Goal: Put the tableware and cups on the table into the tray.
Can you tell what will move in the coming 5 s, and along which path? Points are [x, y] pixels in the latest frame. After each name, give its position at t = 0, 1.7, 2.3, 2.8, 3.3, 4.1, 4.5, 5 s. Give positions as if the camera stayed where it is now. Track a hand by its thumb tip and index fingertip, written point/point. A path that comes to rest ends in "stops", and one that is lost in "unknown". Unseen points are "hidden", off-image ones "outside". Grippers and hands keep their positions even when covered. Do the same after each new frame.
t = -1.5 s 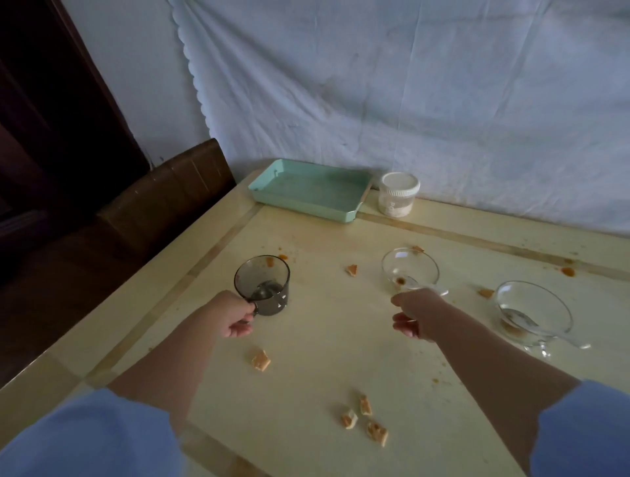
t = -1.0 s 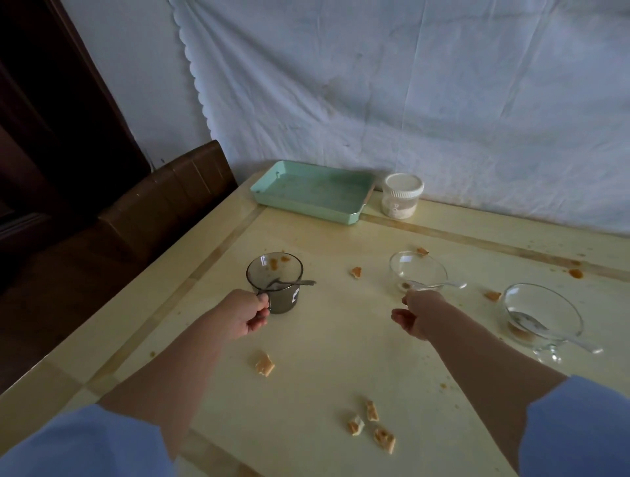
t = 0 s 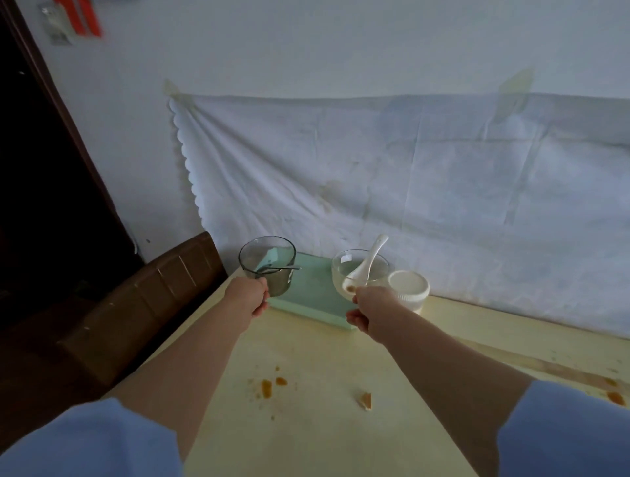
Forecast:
clear glass cup with white ceramic spoon: [360, 273] [311, 271] stops
clear glass cup with small spoon: outside outside outside outside outside [354, 279] [339, 285] [343, 285]
left hand: [263, 282]/[265, 288] [280, 277]/[286, 272] outside outside outside [330, 457]/[328, 467] [325, 389]/[327, 396] [321, 302]/[327, 300]
right hand: [353, 297]/[354, 293] [316, 280]/[314, 280] outside outside outside [359, 295]/[365, 293] [346, 308]/[356, 290] [345, 297]/[350, 300]

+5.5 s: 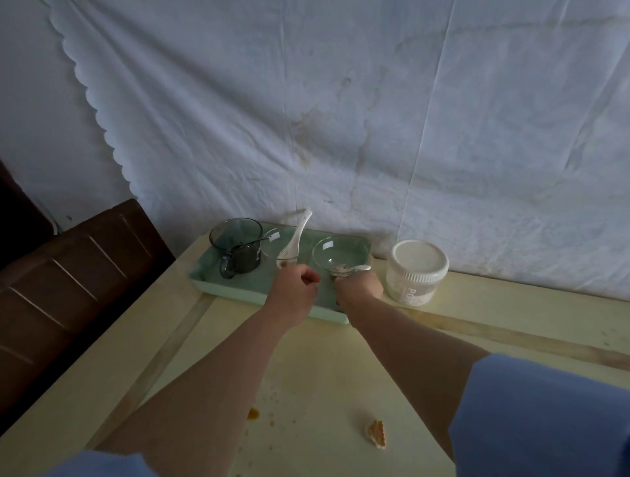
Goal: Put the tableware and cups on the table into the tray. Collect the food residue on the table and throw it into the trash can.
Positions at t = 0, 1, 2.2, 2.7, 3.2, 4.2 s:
cracker piece: outside outside outside [323, 443] [398, 423] hidden
left hand: [313, 285]/[320, 281] outside outside [318, 421]/[337, 445] [393, 402]/[420, 421] [565, 443]/[596, 469]
right hand: [339, 280]/[345, 282] outside outside/[352, 469] [373, 432]/[370, 416] [459, 385]/[443, 375] outside/[605, 457]

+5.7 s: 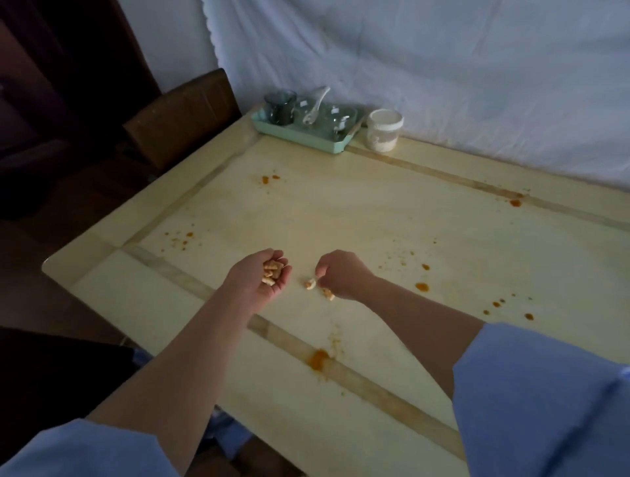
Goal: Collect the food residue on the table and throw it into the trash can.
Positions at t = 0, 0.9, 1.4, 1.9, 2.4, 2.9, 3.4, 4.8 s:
handful of cracker pieces: [273, 271] [291, 286] [339, 281] [380, 308] [473, 341] [517, 350] [553, 357] hidden
left hand: [276, 251]/[283, 256] [284, 260]/[301, 268] [347, 263]/[352, 271] [386, 286]/[394, 300] [484, 314]/[498, 334] [530, 329]/[541, 342] [558, 331]/[578, 350] unknown
right hand: [321, 277]/[315, 271] [281, 266]/[289, 262] [383, 282]/[378, 286] [416, 332]/[419, 338] [505, 325]/[504, 324] [594, 372]/[595, 364] [609, 351]/[602, 344] unknown

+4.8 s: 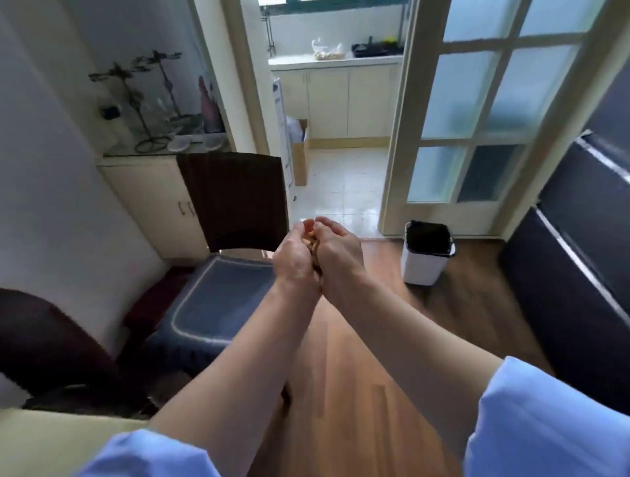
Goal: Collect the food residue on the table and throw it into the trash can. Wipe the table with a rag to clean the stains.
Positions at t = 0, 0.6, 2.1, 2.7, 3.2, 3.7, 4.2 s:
handful of cracker pieces: [311, 243] [436, 164] hidden hidden hidden hidden hidden
left hand: [304, 223]/[319, 222] [439, 149]/[447, 152] [426, 230]/[424, 236] [409, 121]/[409, 125] [308, 150]/[317, 148] outside/[134, 475] outside
right hand: [316, 228]/[305, 223] [440, 150]/[437, 151] [435, 228]/[432, 234] [411, 120]/[407, 122] [313, 130]/[315, 137] [151, 422]/[121, 442] outside

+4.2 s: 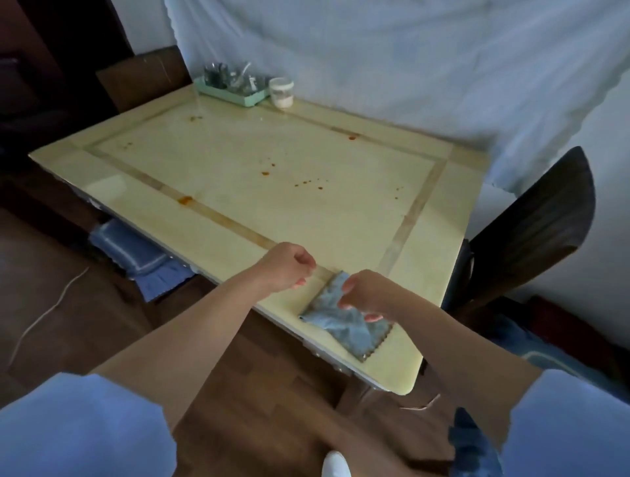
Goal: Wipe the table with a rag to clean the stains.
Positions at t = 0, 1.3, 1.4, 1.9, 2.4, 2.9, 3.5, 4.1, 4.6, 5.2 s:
blue-grey rag: [346, 317] [317, 184] [316, 175] [323, 185] [322, 202] [316, 186] [386, 220] [410, 194] [428, 233] [404, 197]
left hand: [309, 268]/[315, 268] [297, 167]/[303, 156] [303, 157]/[307, 140] [309, 156]/[307, 154] [289, 159]/[294, 163] [288, 151]/[294, 155] [342, 178]/[352, 180] [369, 174]/[380, 175] [410, 208]/[423, 210] [351, 183]/[357, 169]
right hand: [341, 303]/[343, 295] [315, 157]/[312, 152] [315, 146]/[315, 144] [332, 150]/[328, 145] [300, 187]/[309, 184] [292, 178]/[305, 166] [359, 202]/[381, 195] [388, 182]/[406, 176] [401, 211]/[422, 211] [380, 188]/[396, 175]

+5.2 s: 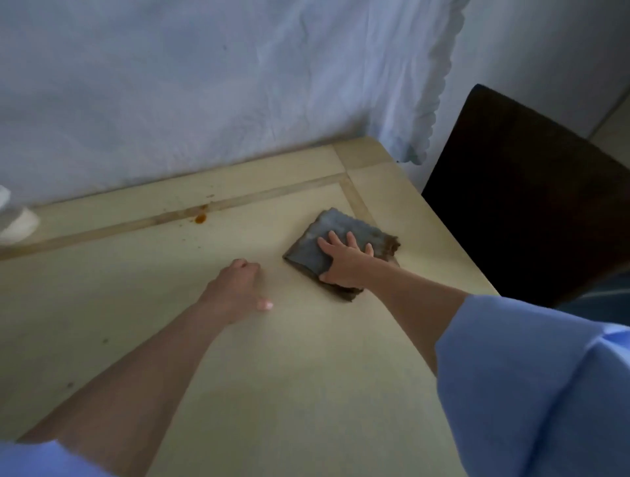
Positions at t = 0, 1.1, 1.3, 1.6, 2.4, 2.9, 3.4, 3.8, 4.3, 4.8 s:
blue-grey rag: [340, 252] [240, 226] [187, 230] [196, 226] [183, 220] [197, 204] [221, 197] [139, 233] [31, 305] [22, 338]
left hand: [272, 303]/[255, 267] [154, 317]/[132, 292] [157, 317]/[136, 289] [146, 293]/[132, 254] [137, 281]/[121, 256] [140, 280]/[123, 257] [140, 282]/[121, 265] [91, 276]/[84, 256] outside outside
right hand: [318, 275]/[317, 236] [226, 231]/[230, 206] [160, 242]/[171, 218] [174, 239]/[176, 214] [165, 226]/[173, 203] [171, 210]/[186, 187] [201, 203]/[209, 182] [114, 246]/[122, 219] outside outside

